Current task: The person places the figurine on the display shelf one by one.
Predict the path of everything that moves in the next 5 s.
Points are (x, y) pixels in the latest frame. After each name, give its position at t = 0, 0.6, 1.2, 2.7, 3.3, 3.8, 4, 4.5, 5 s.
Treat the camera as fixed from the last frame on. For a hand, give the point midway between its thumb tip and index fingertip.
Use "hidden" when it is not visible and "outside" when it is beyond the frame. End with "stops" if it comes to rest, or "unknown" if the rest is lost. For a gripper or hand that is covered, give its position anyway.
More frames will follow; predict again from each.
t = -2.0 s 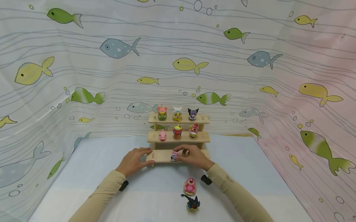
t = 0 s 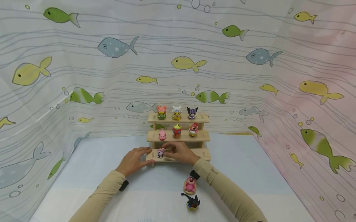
pink bear figurine on a tan base: (190, 185) (190, 185) (190, 185) (190, 185) (190, 186) (191, 183) (191, 180) (189, 176) (186, 168)
right hand: (160, 152) (165, 151) (175, 157) (188, 186) (188, 187) (188, 184) (188, 182) (187, 177) (183, 169)

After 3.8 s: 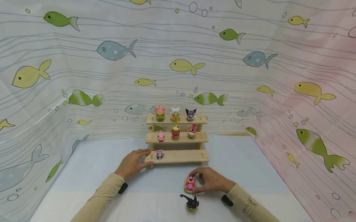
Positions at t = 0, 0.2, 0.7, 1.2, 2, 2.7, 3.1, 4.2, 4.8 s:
pink bear figurine on a tan base: (190, 184) (190, 181) (188, 177) (185, 169) (176, 157) stops
right hand: (187, 185) (187, 183) (186, 178) (182, 170) (173, 157) (171, 154) (172, 154) (183, 166) (190, 187)

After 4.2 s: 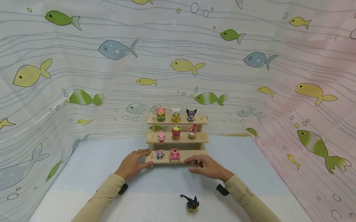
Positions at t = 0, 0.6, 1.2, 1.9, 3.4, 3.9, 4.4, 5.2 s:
black dragon figurine: (192, 204) (192, 204) (192, 204) (192, 204) (192, 204) (192, 203) (191, 200) (193, 181)
right hand: (184, 166) (190, 187) (190, 200) (188, 204) (188, 206) (188, 206) (187, 201) (189, 182)

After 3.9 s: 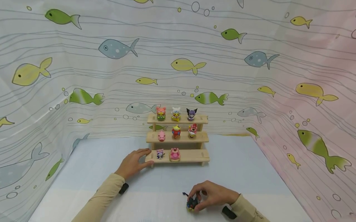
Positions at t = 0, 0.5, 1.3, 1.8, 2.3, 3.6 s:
black dragon figurine: (192, 203) (191, 199) (193, 180) (196, 168) (196, 160) (194, 154)
right hand: (189, 205) (187, 200) (189, 181) (192, 170) (192, 161) (192, 152)

